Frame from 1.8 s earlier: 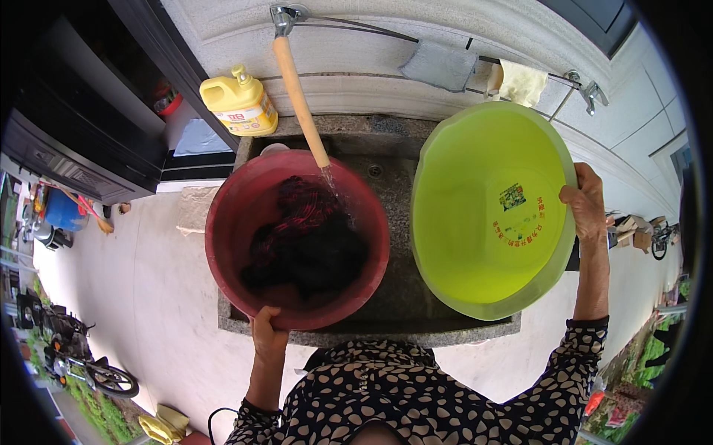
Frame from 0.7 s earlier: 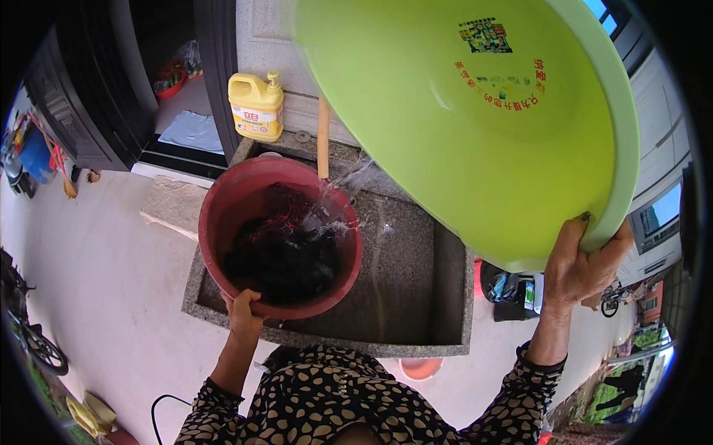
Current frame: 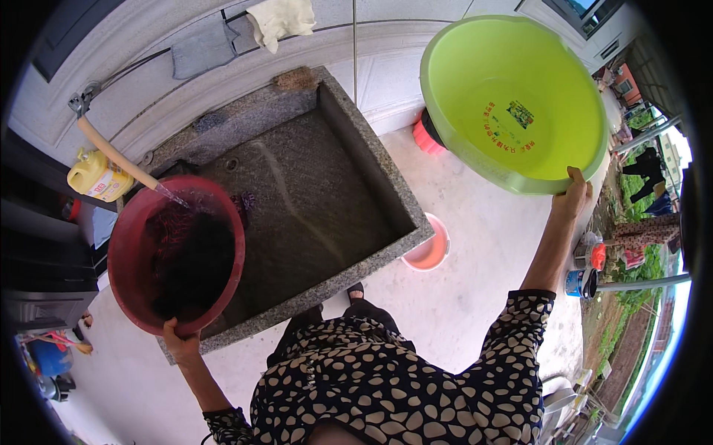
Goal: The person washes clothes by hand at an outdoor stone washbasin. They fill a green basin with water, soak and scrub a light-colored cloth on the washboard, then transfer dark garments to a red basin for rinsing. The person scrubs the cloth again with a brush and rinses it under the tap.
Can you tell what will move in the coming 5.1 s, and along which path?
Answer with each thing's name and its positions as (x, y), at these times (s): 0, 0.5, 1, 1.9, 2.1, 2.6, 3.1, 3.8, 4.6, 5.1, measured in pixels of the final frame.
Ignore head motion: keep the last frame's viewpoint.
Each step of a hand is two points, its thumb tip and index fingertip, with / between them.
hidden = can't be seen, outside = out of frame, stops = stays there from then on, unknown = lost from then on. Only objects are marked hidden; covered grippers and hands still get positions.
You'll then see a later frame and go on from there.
green plastic basin: (514, 103) (456, 191) (389, 181) hidden hidden hidden hidden hidden hidden hidden
red plastic basin: (176, 256) (158, 272) (157, 290) (184, 267) (186, 266) (182, 261) (184, 261) (261, 215) (272, 219) (259, 214)
small pink and black patterned cloth: (244, 207) (244, 207) (244, 207) (248, 200) (244, 201) (230, 204) (281, 209) stops
left hand: (171, 319)/(171, 308) (171, 341)/(158, 334) (178, 354)/(162, 346) (181, 340)/(178, 329) (184, 341)/(182, 329) (191, 330)/(186, 324) (188, 327)/(164, 321) (247, 282)/(225, 271) (262, 277)/(248, 274) (173, 306)/(155, 296)
right hand: (569, 167)/(574, 167) (477, 202)/(478, 206) (411, 184)/(405, 185) (248, 237)/(231, 223) (258, 243)/(247, 230) (227, 202)/(223, 189) (209, 191)/(216, 190) (308, 149)/(309, 150) (310, 165)/(317, 166) (260, 196)/(255, 183)

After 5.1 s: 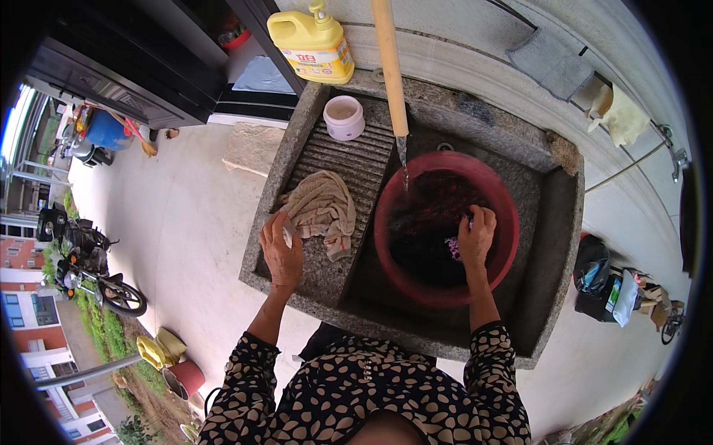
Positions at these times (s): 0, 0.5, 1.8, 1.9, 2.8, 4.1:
beige cloth: (320, 211) (331, 209) (332, 207) (337, 201) (328, 228) (339, 215)
left hand: (297, 235)/(288, 213) (289, 214)/(292, 202) (338, 191)/(331, 183) (337, 183)/(333, 176) (327, 217)/(321, 214) (334, 185)/(327, 190)
right hand: (466, 219)/(473, 205) (365, 186)/(366, 178) (336, 187)/(343, 180) (341, 177)/(350, 171) (329, 219)/(337, 218) (337, 195)/(345, 199)

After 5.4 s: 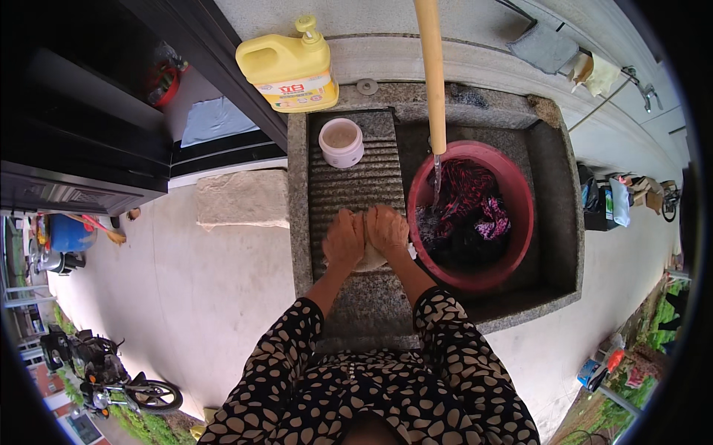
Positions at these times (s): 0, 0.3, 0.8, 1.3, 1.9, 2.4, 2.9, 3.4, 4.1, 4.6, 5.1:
beige cloth: (369, 245) (366, 260) (391, 269) (373, 246) (374, 244) (366, 249) (375, 245) (363, 244) (368, 246) (365, 249) (362, 244)
left hand: (365, 217)/(352, 222) (355, 241)/(347, 237) (324, 291)/(329, 271) (342, 285)/(343, 290) (361, 287)/(347, 263) (355, 276)/(345, 283) (347, 307)/(343, 291) (346, 279)/(334, 278) (350, 279)/(340, 277) (342, 272)/(338, 269) (338, 272)/(335, 268)
right hand: (372, 212)/(378, 217) (393, 233)/(392, 223) (464, 184)/(456, 195) (395, 167)/(399, 165) (396, 200)/(397, 181) (360, 189)/(371, 170) (406, 165)/(394, 157) (355, 164)/(350, 143) (357, 158)/(353, 147) (375, 239)/(372, 235) (351, 254)/(352, 234)

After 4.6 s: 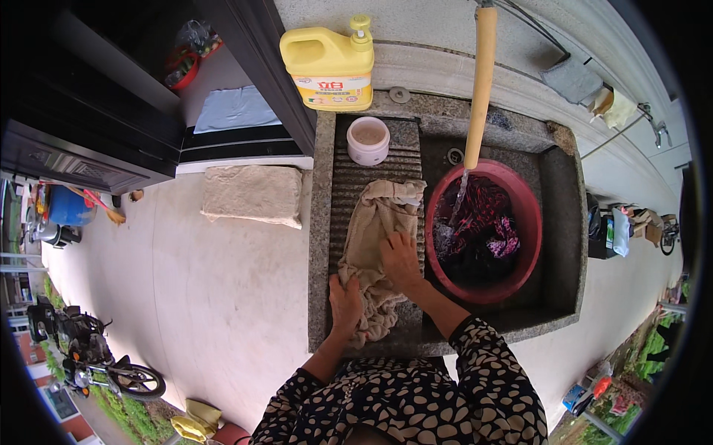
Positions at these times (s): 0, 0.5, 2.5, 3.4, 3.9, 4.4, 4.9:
beige cloth: (379, 256) (377, 251) (392, 260) (382, 276) (380, 276) (382, 267) (382, 266)
left hand: (355, 277)/(349, 274) (350, 277)/(346, 273) (396, 288)/(372, 251) (316, 348)/(313, 349) (384, 307)/(378, 296) (380, 319)/(370, 306) (272, 372)/(267, 361)
right hand: (389, 248)/(387, 243) (364, 260)/(368, 240) (395, 184)/(400, 184) (391, 259)/(386, 237) (394, 276)/(388, 254) (387, 279)/(385, 257) (388, 278)/(384, 257)

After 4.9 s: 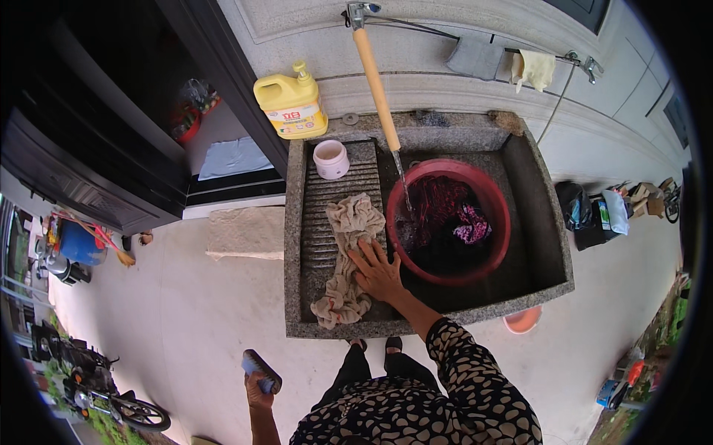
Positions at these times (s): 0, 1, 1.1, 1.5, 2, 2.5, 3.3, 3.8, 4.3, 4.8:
beige cloth: (350, 259) (348, 235) stops
scrub brush with blue bristles: (262, 370) (321, 284) (321, 281) (329, 275) (327, 273) (324, 273) (338, 260) (341, 264) (339, 264) (337, 272)
metal tap handle: (361, 10) (374, 15) (370, 17) (362, 19) (366, 20) (370, 22) hidden hidden hidden hidden
left hand: (261, 375)/(257, 365) (327, 287)/(318, 271) (327, 282)/(319, 267) (336, 277)/(325, 261) (333, 275)/(325, 259) (330, 273)/(319, 258) (351, 258)/(327, 242) (353, 265)/(326, 251) (352, 268)/(323, 253) (350, 275)/(321, 259)
right hand: (359, 273)/(353, 253) (374, 10)/(391, 16) (369, 10)/(388, 15) (363, 9)/(378, 16) (364, 11)/(378, 18) (368, 9)/(381, 19) (329, 203)/(331, 175) (415, 273)/(418, 252) (492, 207)/(505, 193) (483, 185)/(487, 178)

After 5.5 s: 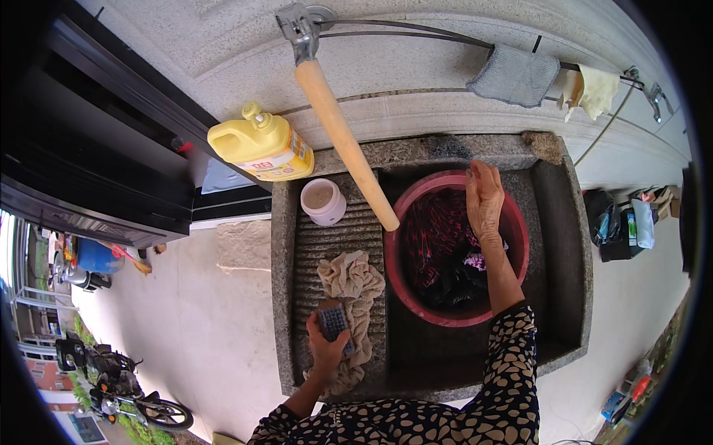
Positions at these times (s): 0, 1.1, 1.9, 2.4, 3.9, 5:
beige cloth: (352, 311) (352, 311) (350, 321) (338, 318) (355, 302) (355, 313)
scrub brush with blue bristles: (333, 326) (348, 320) (375, 294) (383, 246) (355, 245) (375, 253)
left hand: (346, 330)/(319, 312) (350, 341)/(344, 305) (337, 332)/(329, 325) (309, 343)/(302, 337) (356, 354)/(359, 346) (336, 353)/(331, 340)
right hand: (469, 172)/(472, 158) (342, 316)/(356, 292) (366, 299)/(383, 261) (377, 255)/(379, 211) (347, 257)/(346, 238) (371, 266)/(370, 244)

